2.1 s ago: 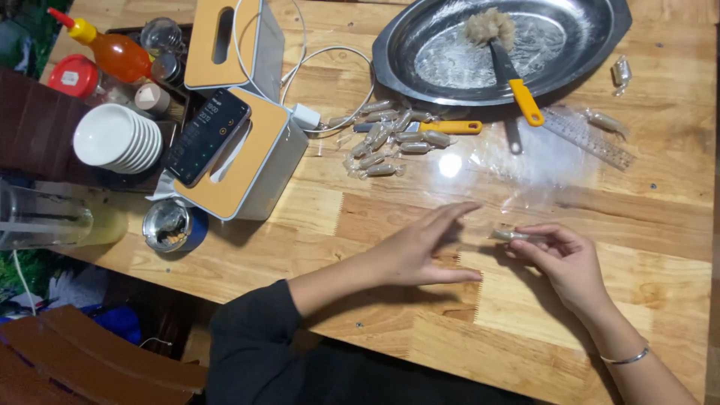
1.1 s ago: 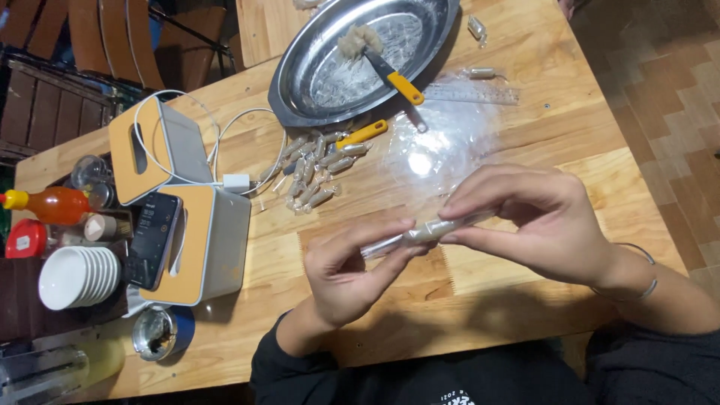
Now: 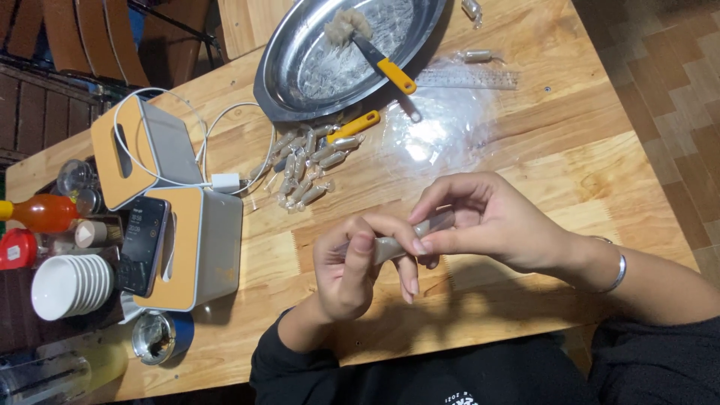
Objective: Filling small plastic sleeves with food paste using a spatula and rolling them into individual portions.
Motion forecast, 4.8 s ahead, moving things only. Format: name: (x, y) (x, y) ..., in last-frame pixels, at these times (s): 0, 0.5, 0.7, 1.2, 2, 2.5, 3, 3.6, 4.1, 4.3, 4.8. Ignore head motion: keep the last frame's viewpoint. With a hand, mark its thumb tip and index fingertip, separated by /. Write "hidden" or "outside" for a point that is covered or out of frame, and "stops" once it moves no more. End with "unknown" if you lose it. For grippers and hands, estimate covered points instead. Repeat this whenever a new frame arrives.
paste roll in clear plastic wrap: (394, 244) (395, 265) (391, 266) (394, 259) (381, 235) (400, 302) hidden hidden (417, 334) (428, 294) (456, 280)
left hand: (361, 237)/(381, 254) (350, 246)/(363, 273) (345, 250)/(356, 275) (349, 239)/(371, 275) (353, 219)/(370, 243) (406, 282)/(389, 308) (416, 366)/(389, 363) (423, 399)/(398, 380) (411, 304)/(393, 337) (381, 302)/(386, 320) (438, 326)/(400, 275)
right hand: (425, 249)/(418, 224) (429, 265)/(422, 287) (428, 264)/(421, 297) (438, 251)/(408, 270) (421, 216)/(421, 213) (439, 295)/(418, 274) (418, 367)/(407, 359) (421, 396)/(402, 380) (441, 313)/(422, 315) (460, 286)/(457, 273) (490, 269)/(461, 265)

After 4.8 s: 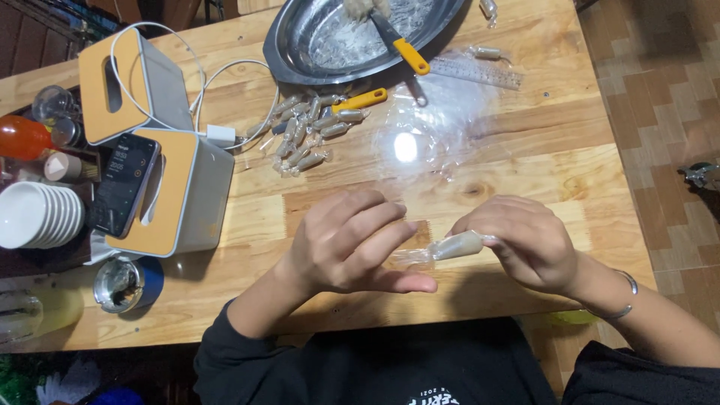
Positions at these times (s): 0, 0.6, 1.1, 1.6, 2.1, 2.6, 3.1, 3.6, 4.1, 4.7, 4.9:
paste roll in clear plastic wrap: (457, 245) (424, 236) (405, 228) (390, 227) (394, 280) (419, 244) (443, 207) (423, 208) (415, 204) (400, 270) (410, 220)
left hand: (436, 285)/(409, 231) (399, 234)/(404, 247) (388, 211)/(395, 228) (378, 216)/(376, 230) (409, 287)/(402, 300) (412, 369)/(401, 364) (417, 270)/(429, 215) (411, 218)/(420, 230) (399, 200)/(397, 215) (407, 264)/(390, 270) (403, 230)/(403, 245)
right hand: (489, 240)/(459, 237) (448, 234)/(427, 255) (424, 233)/(419, 256) (417, 225)/(419, 228) (412, 301)/(383, 295) (423, 357)/(403, 344) (462, 196)/(446, 191) (438, 200)/(429, 197) (431, 193)/(430, 192) (433, 272)/(395, 273) (426, 227)/(414, 224)

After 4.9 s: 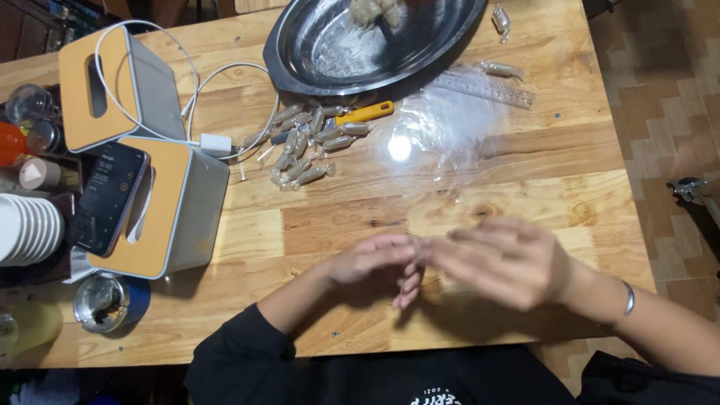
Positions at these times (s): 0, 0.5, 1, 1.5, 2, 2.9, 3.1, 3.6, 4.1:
paste roll in clear plastic wrap: (425, 250) (424, 168) (414, 146) (408, 150) (428, 298) (454, 198) (430, 200) (420, 213) (416, 217)
left hand: (416, 259)/(416, 274) (387, 175)/(419, 197) (388, 161)/(396, 141) (384, 165)/(384, 165) (405, 317)/(414, 318) (398, 230)/(386, 224) (397, 221)/(433, 265) (402, 252)/(410, 246) (413, 252)/(431, 258)
right hand: (443, 259)/(431, 258) (446, 155)/(417, 155) (422, 139)/(406, 141) (427, 144)/(417, 134) (465, 282)/(436, 260) (477, 177)/(449, 179) (453, 182)/(427, 190) (443, 196)/(420, 194) (431, 199)/(413, 214)

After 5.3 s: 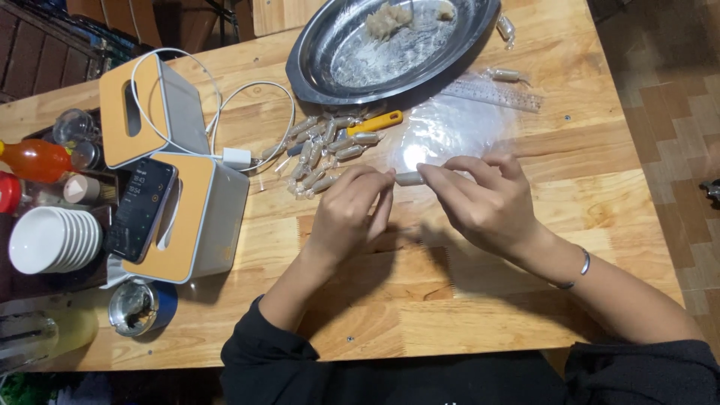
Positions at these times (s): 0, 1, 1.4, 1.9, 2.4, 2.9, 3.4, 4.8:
paste roll in clear plastic wrap: (409, 178) (446, 309) (458, 224) (428, 218) (427, 213) (447, 308) (439, 260) (392, 290)
left hand: (392, 181)/(395, 180) (422, 346)/(443, 355) (419, 267)/(419, 303) (404, 237)/(406, 225) (408, 228)/(415, 239) (419, 319)/(415, 351) (420, 288)/(427, 306) (359, 294)/(358, 316)
right hand: (435, 175)/(420, 170) (451, 278)/(440, 271) (476, 199)/(453, 228) (450, 204)/(439, 204) (452, 191)/(440, 186) (460, 284)/(452, 270) (473, 243)/(448, 230) (431, 296)/(415, 279)

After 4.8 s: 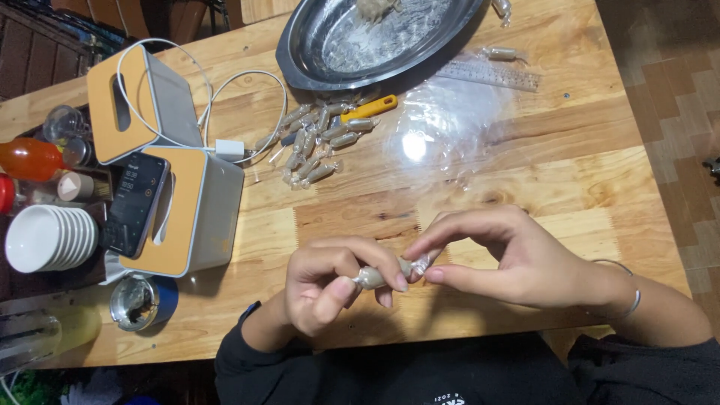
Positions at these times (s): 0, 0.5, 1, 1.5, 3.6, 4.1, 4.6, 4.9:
paste roll in clear plastic wrap: (385, 273) (398, 305) (388, 300) (384, 205) hidden hidden (430, 372) (439, 354)
left hand: (350, 278)/(351, 301) (377, 324)/(376, 328) (363, 307)/(371, 322) (361, 198)/(369, 216) unknown
right hand: (425, 278)/(408, 261) (413, 283)/(454, 322) (416, 298)/(421, 329) (414, 209)/(407, 210) unknown

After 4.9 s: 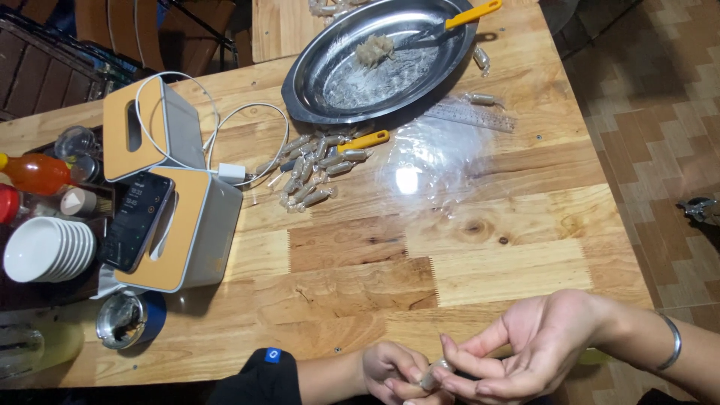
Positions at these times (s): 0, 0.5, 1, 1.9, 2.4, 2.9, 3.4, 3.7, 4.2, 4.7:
paste roll in clear plastic wrap: (433, 377) (431, 347) (425, 284) (424, 276) (426, 306) (429, 327) (420, 282) (417, 282) (417, 280) hidden
left hand: (419, 377)/(389, 382) (414, 360)/(388, 375) (383, 299)/(382, 351) (386, 295)/(386, 298) (393, 310)/(391, 277) (405, 321)/(402, 311) (395, 289)/(384, 301) (391, 289)/(392, 309) (390, 276)/(388, 304) (413, 363)/(407, 377)
right hand: (459, 356)/(442, 348) (456, 321)/(438, 303) (443, 263)/(435, 247) (448, 280)/(433, 284) (447, 311)/(446, 342) (448, 323)/(460, 355) (444, 283)/(433, 288) (439, 277)/(443, 281) (460, 296)/(430, 266) (432, 361)/(412, 361)

